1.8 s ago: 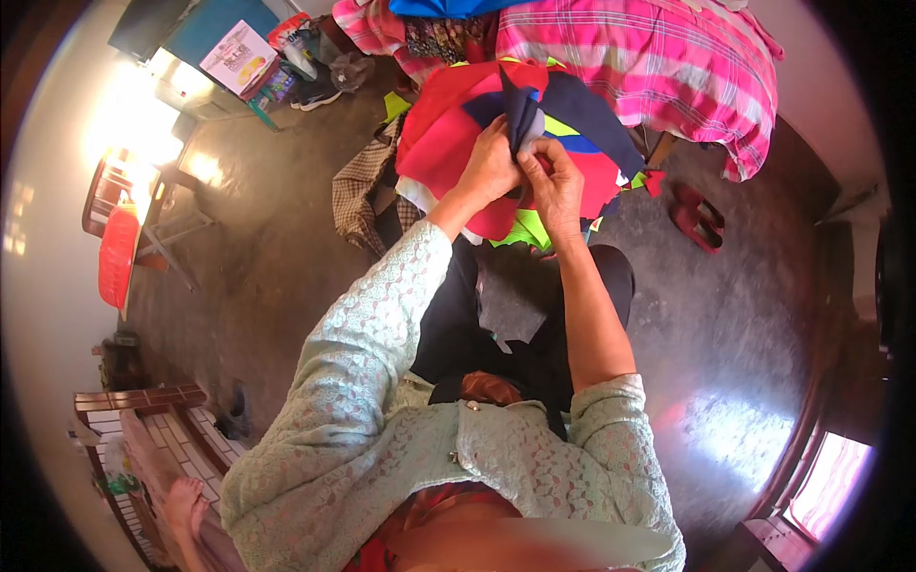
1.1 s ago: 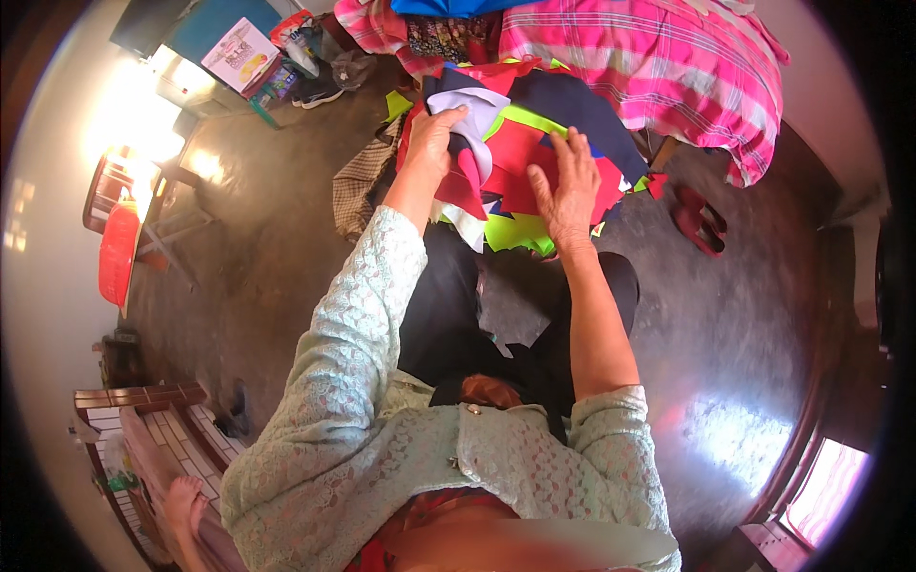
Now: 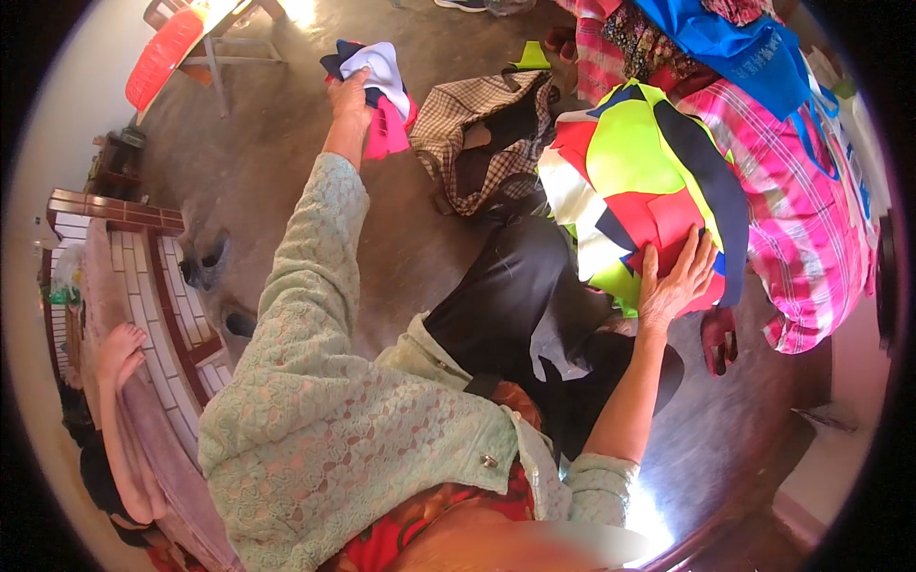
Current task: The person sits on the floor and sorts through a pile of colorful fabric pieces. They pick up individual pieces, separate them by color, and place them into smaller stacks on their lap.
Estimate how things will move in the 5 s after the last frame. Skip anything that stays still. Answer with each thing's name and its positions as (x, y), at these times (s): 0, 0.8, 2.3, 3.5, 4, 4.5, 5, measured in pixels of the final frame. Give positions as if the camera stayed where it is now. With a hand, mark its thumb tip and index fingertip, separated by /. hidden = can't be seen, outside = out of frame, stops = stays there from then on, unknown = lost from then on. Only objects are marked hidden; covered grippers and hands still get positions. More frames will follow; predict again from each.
bunch of lavender, navy and red fabric pieces: (378, 92) (490, 127) stops
bunch of navy, blue, red and lime fabric pieces: (701, 163) (701, 163) (718, 152) (701, 122) (687, 181) (689, 180) (682, 153)
left hand: (368, 66)/(358, 58) (496, 187)/(503, 177) (764, 179)/(757, 173) (736, 185)/(725, 170) (696, 219)/(707, 201) (697, 214)/(707, 203) (717, 179)/(700, 172)
right hand: (649, 243)/(697, 228) (637, 243)/(693, 225) (636, 241)/(686, 222) (634, 240)/(685, 219) (637, 242)/(683, 225) (650, 253)/(667, 236) (651, 253)/(670, 237)

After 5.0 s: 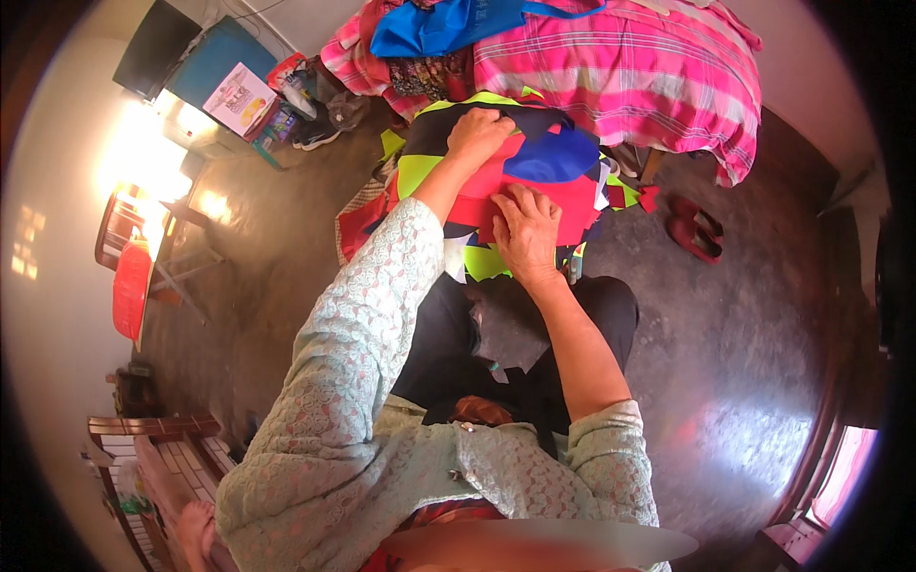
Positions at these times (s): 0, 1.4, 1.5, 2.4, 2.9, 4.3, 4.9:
bunch of navy, blue, red and lime fabric pieces: (527, 123) (516, 102) (532, 118) (505, 109) (476, 112) (402, 120) (273, 234)
left hand: (509, 121)/(501, 129) (524, 103)/(507, 106) (557, 140)/(524, 127) (492, 90)/(484, 96) (461, 100)/(469, 102) (394, 102)/(395, 102) (262, 219)/(257, 220)
right hand: (501, 220)/(500, 197) (499, 220)/(496, 198) (504, 222)/(502, 199) (499, 221)/(497, 199) (507, 210)/(510, 182) (499, 208)/(521, 167) (503, 208)/(523, 166)

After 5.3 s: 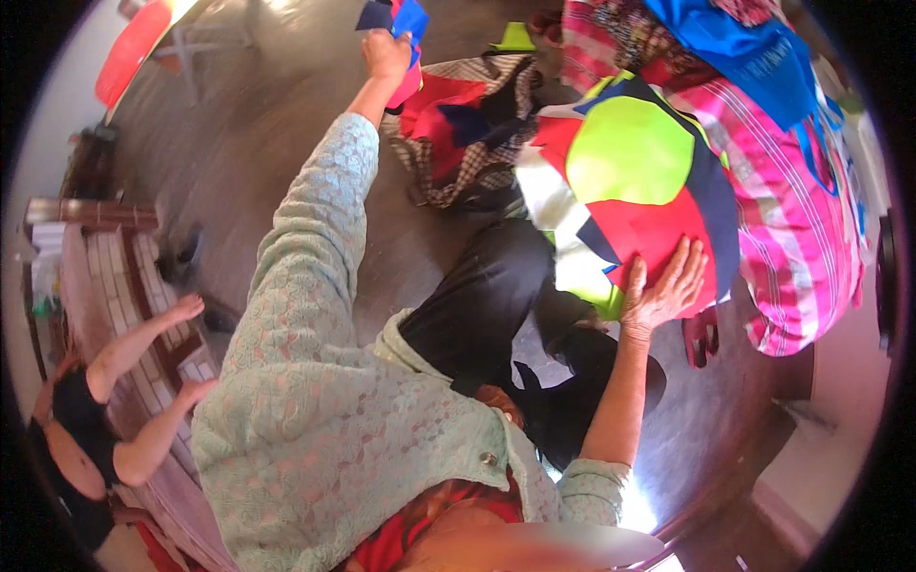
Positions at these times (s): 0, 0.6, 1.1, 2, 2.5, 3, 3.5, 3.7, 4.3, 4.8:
bunch of navy, blue, red and lime fabric pieces: (401, 40) (468, 116) stops
bunch of lime oval, long red and navy fabric pieces: (644, 179) (644, 179) (652, 165) (708, 205) (680, 215) (672, 208) (682, 216) (685, 218) (679, 217) (671, 210)
left hand: (413, 35)/(390, 43) (506, 120)/(506, 105) (652, 180)/(641, 151) (709, 183)/(700, 173) (661, 244)/(686, 208) (659, 248)/(686, 214) (659, 251)/(686, 212) (670, 267)/(701, 215) (683, 268)/(711, 223) (702, 247)/(711, 210)
right hand: (637, 253)/(687, 237) (628, 243)/(678, 227) (628, 240)/(678, 224) (626, 240)/(674, 222) (713, 286)/(726, 281) (702, 262)/(699, 265) (710, 270)/(711, 278) (709, 271)/(717, 279) (748, 308)/(741, 251) (724, 274)/(720, 264)

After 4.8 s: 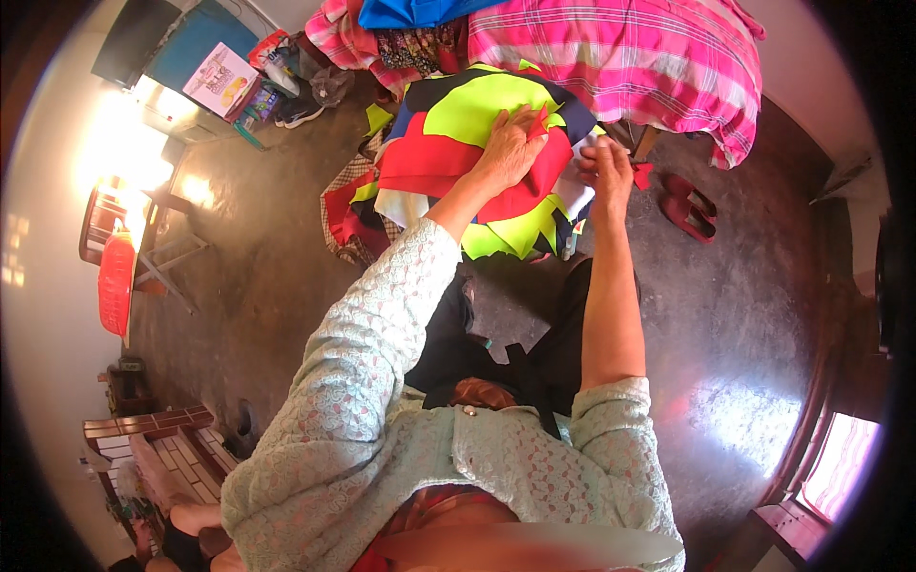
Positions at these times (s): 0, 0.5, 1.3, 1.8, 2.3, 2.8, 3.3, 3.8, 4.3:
bunch of lime oval, long red and navy fabric pieces: (479, 140) (479, 137) (465, 134) (406, 128) (295, 172) (268, 215) (344, 212) stops
bunch of red oval, navy and blue fabric pieces: hidden hidden hidden (502, 131) (502, 131) (502, 131) (502, 131) (502, 131) (500, 112)
left hand: (548, 139)/(538, 109) (548, 152)/(548, 117) (538, 131)/(537, 118) (388, 86)/(396, 77) (233, 175)/(237, 163) (241, 208)/(240, 204) (400, 203)/(392, 189) (393, 147)/(383, 130) (521, 142)/(521, 123)
right hand: (599, 140)/(596, 137) (581, 136)/(585, 119) (588, 140)/(579, 117) (512, 158)/(538, 123) (506, 162)/(528, 123) (517, 170)/(539, 129) (514, 182)/(534, 134) (530, 157)/(558, 123) (563, 168)/(569, 158)

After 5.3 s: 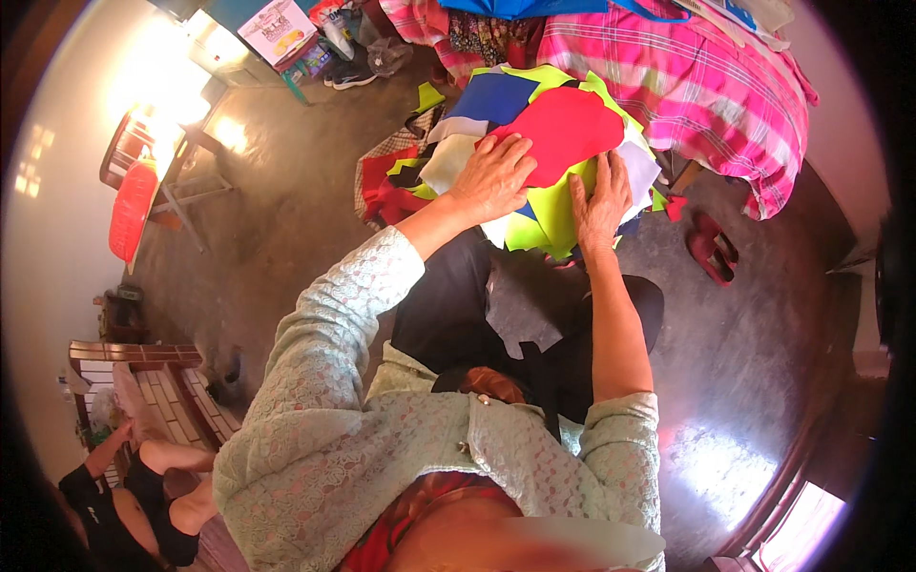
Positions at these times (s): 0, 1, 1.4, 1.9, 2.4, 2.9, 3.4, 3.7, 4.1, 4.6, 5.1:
bunch of red oval, navy and blue fabric pieces: (537, 129) (540, 106) (516, 74) (450, 65) (354, 102) (383, 95) (388, 167) stops
lime green triangular fabric piece: (558, 209) (558, 209) (558, 209) (558, 209) (558, 209) (558, 209) (558, 209) (558, 209) (558, 209) (557, 165) (551, 139)
left hand: (520, 185)/(530, 163) (523, 129)/(513, 103) (495, 78)/(491, 65) (417, 63)/(420, 52) (340, 98)/(341, 95) (373, 92)/(373, 90) (377, 186)/(370, 190) (384, 222)/(381, 220) (443, 139)/(436, 129) (527, 147)/(515, 134) (526, 122)/(519, 121)

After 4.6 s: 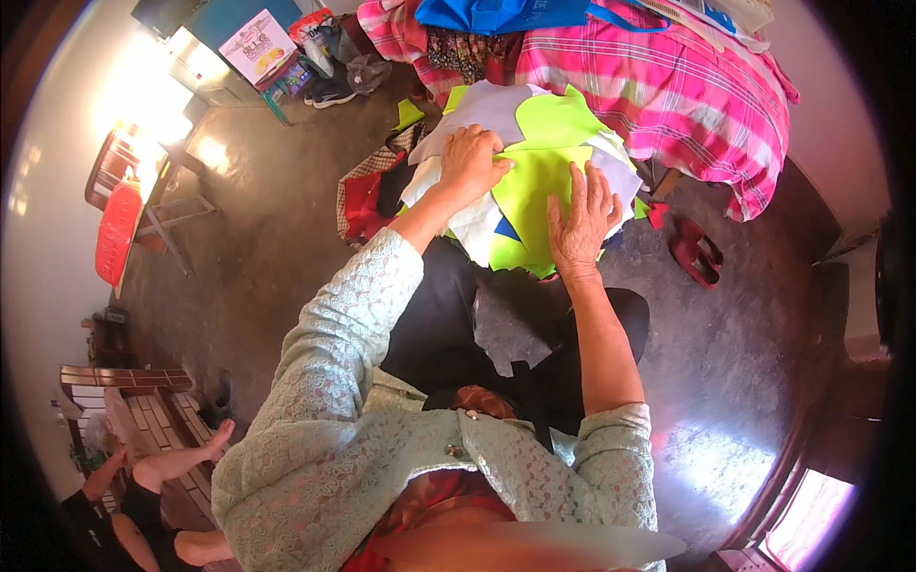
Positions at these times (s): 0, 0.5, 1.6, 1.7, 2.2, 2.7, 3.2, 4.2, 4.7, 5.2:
lime green triangular fabric piece: (538, 183) (530, 157) (348, 232) (358, 204) (404, 152) stops
gray fabric piece with scalloped edge: (479, 114) (479, 114) (479, 114) (479, 114) (479, 114) (479, 114) (482, 118) (489, 132) stops
long lavender-gray fabric piece: (615, 177) (615, 177) (615, 177) (615, 177) (615, 177) (615, 177) (615, 177) (586, 174) (586, 175) (563, 161)
left hand: (508, 166)/(495, 152) (506, 141)/(498, 140) (326, 212)/(322, 216) (334, 188)/(329, 193) (356, 200)/(346, 202) (437, 151)/(429, 136) (516, 129)/(508, 120) (505, 193)/(508, 186) (510, 194)/(517, 181) (519, 199)/(518, 177)

